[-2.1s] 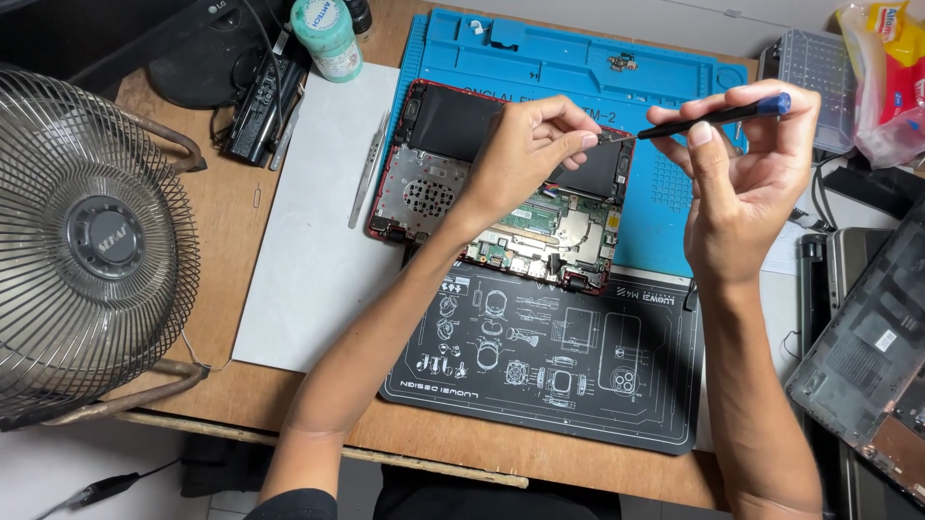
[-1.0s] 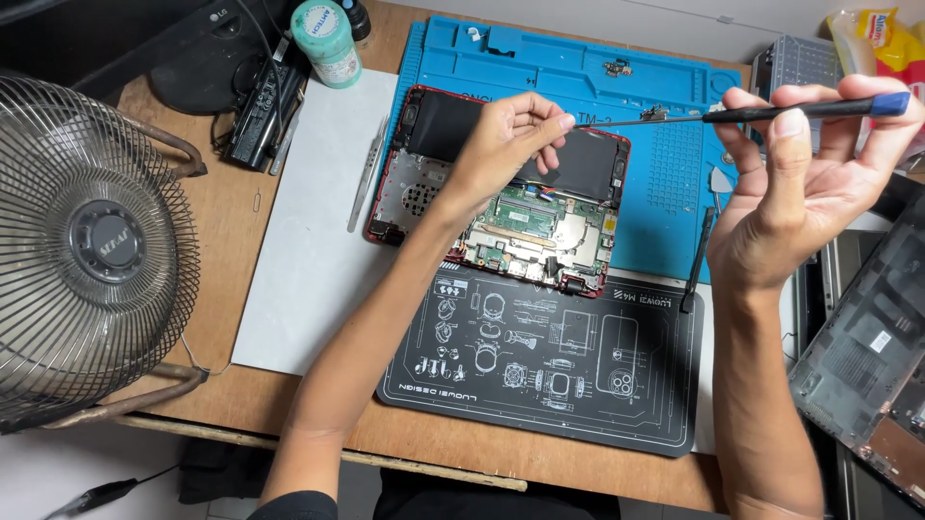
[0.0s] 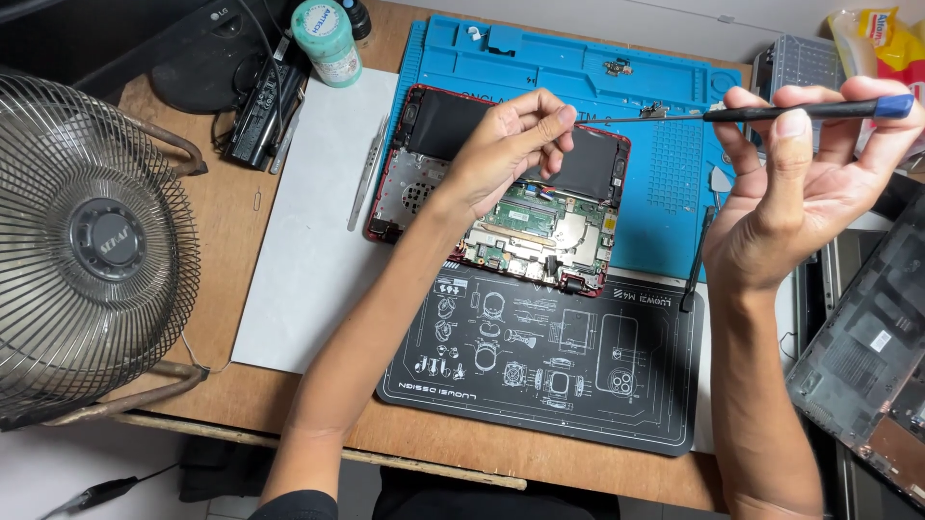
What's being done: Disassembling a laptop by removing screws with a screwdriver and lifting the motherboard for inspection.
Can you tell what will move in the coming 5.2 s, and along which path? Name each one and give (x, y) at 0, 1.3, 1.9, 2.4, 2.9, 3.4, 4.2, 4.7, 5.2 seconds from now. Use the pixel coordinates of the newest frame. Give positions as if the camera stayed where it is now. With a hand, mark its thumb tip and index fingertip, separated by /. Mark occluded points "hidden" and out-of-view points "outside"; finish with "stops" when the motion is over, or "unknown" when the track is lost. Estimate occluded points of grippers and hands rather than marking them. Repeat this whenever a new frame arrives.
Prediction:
black screwdriver with blue cap: (752, 114) (763, 111) (738, 115) (690, 173) (674, 217) (664, 211) (664, 218) (662, 212) (664, 210)
opened red laptop: (497, 191) (495, 191) (489, 185) (483, 177) stops
left hand: (573, 119)/(562, 133) (459, 181)/(493, 90) (453, 173)/(473, 83) (443, 173)/(473, 121) (547, 280)/(560, 240) (538, 275)/(555, 234) (527, 264)/(547, 228) stops
right hand: (791, 110)/(851, 101) (804, 93)/(858, 87) (781, 95)/(837, 91) (703, 163)/(789, 152) (683, 213)/(740, 199) (672, 206)/(720, 188) (676, 208)/(726, 202) (683, 206)/(725, 201) (679, 207)/(719, 201)

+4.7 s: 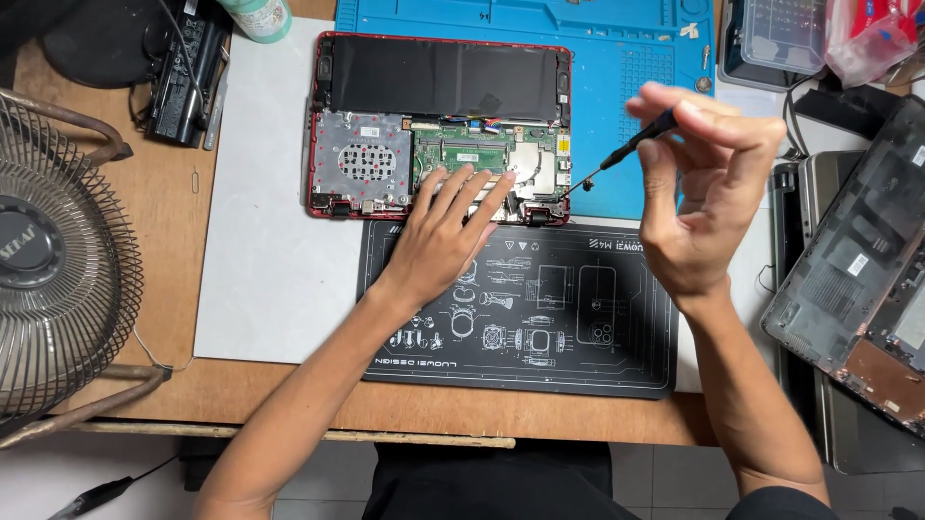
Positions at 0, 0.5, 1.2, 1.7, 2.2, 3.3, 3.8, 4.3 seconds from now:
black screwdriver with blue cap: (627, 149) (629, 146) (623, 159) (600, 189) (547, 188) (545, 188) (562, 186) (599, 186)
left hand: (494, 220)/(509, 177) (493, 221)/(509, 177) (499, 221)/(505, 175) (505, 226)/(498, 200) (498, 218)/(496, 196) (482, 215)/(475, 204) (468, 205)/(467, 199) (469, 203)/(462, 201)
right hand: (650, 139)/(694, 128) (645, 141)/(687, 129) (634, 149)/(677, 139) (616, 190)/(708, 172) (561, 195)/(621, 177) (557, 194)/(618, 183) (580, 190)/(649, 197) (622, 181)/(710, 186)

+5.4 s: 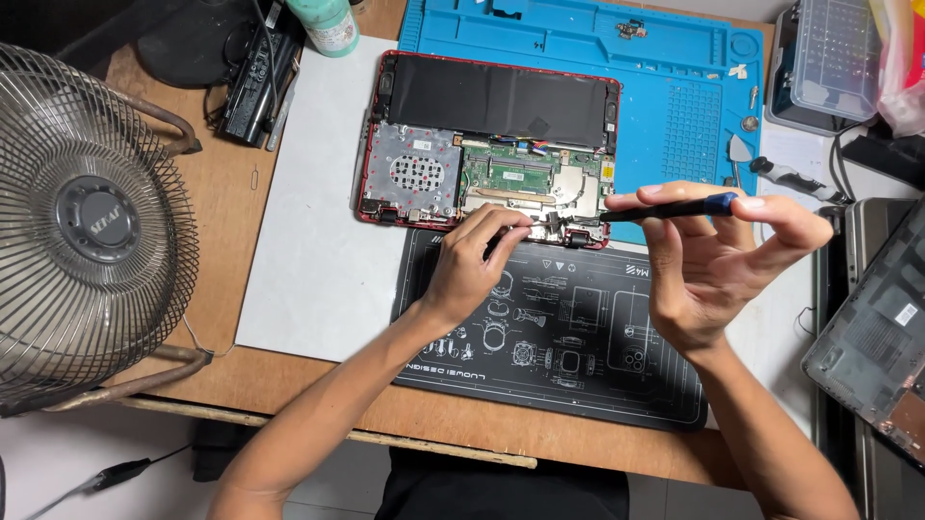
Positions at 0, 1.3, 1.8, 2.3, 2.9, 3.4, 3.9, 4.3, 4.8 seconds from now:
black screwdriver with blue cap: (643, 212) (684, 204) (663, 193) (660, 195) (670, 194) (656, 196) (653, 188) (655, 192) (666, 176)
left hand: (526, 235)/(528, 222) (554, 257)/(550, 206) (553, 256)/(549, 206) (552, 256)/(548, 206) (546, 251)/(550, 210) (542, 247)/(550, 216) (543, 248)/(552, 222) (541, 246)/(552, 227) (540, 244)/(547, 231)
right hand: (654, 214)/(739, 222) (698, 207)/(758, 197) (680, 194)/(726, 177) (655, 197)/(722, 189) (657, 185)/(724, 176) (662, 180)/(731, 172) (667, 180)/(723, 167) (666, 184)/(724, 176) (666, 180)/(688, 152)

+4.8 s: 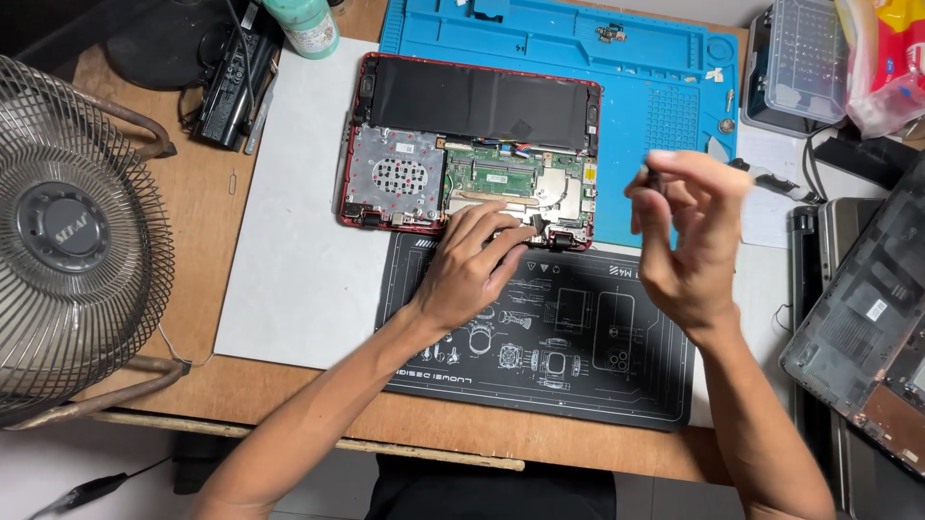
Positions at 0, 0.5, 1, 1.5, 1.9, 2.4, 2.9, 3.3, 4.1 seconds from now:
black screwdriver with blue cap: (646, 179) (568, 237) (615, 231) (606, 239) (596, 233) (596, 232) (589, 235) (589, 237) (604, 243)
left hand: (524, 247)/(531, 234) (517, 246)/(526, 241) (518, 251)/(531, 244) (523, 270)/(546, 249) (520, 267)/(549, 246) (523, 250)/(547, 243) (513, 245)/(542, 240) (519, 244)/(545, 241) (521, 254)/(550, 240)
right hand: (646, 183)/(667, 156) (560, 253)/(534, 224) (586, 246)/(588, 236) (576, 246)/(581, 236) (568, 244)/(579, 239) (570, 241)/(579, 237) (570, 244)/(574, 238) (573, 250)/(575, 241) (583, 254)/(585, 245)

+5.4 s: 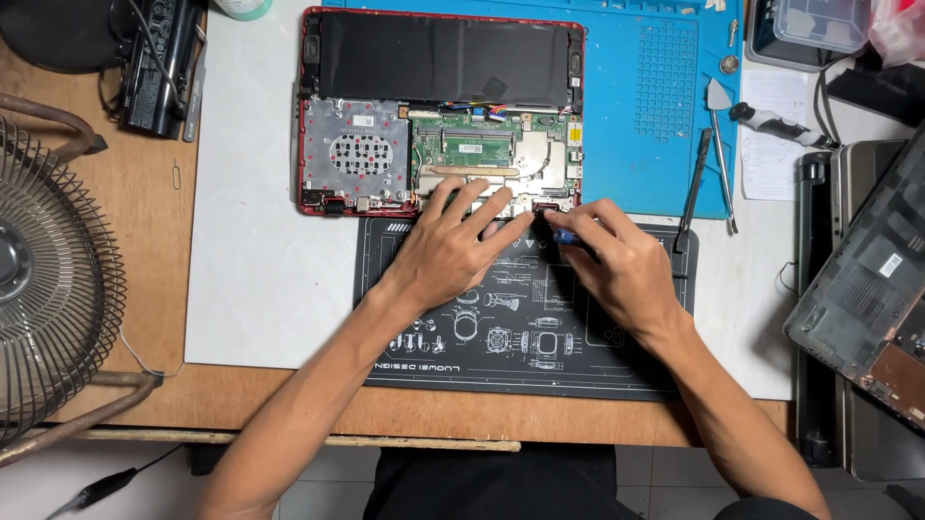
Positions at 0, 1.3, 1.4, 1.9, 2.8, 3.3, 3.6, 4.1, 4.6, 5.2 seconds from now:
black screwdriver with blue cap: (580, 244) (579, 224) (581, 224) (579, 215) stops
right hand: (567, 242)/(556, 227) (565, 226)/(549, 210) (564, 224)/(550, 208) (568, 214)/(554, 198) (574, 212)/(550, 193) (575, 210)/(549, 194) (579, 203)/(550, 194) (576, 210)/(548, 193) (579, 208)/(553, 198) (579, 212)/(558, 194)

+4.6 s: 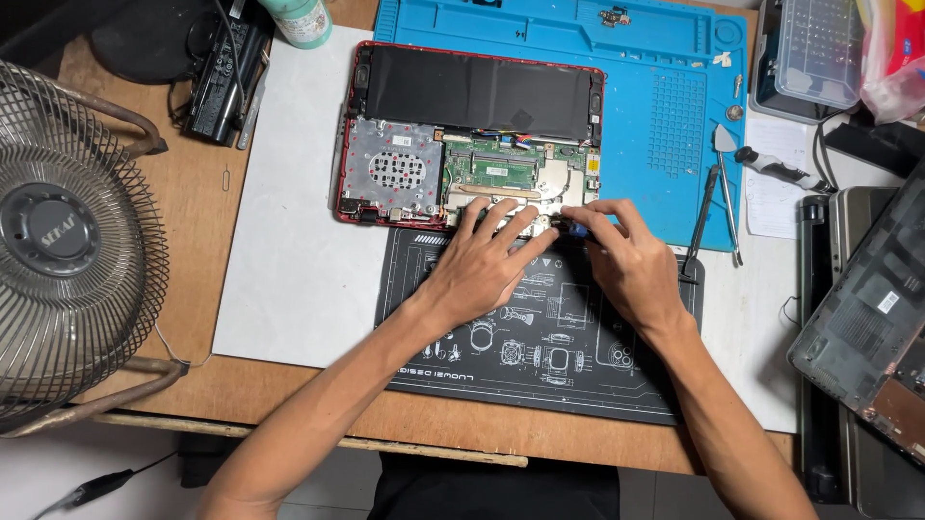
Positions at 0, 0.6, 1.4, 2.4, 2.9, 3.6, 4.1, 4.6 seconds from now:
right hand: (594, 232)/(571, 220) (594, 235)/(575, 217) (595, 232)/(570, 216) (588, 232)/(571, 215) (583, 228)/(566, 215) (577, 219)/(567, 205) (569, 224)/(567, 213) (586, 232)/(576, 215)

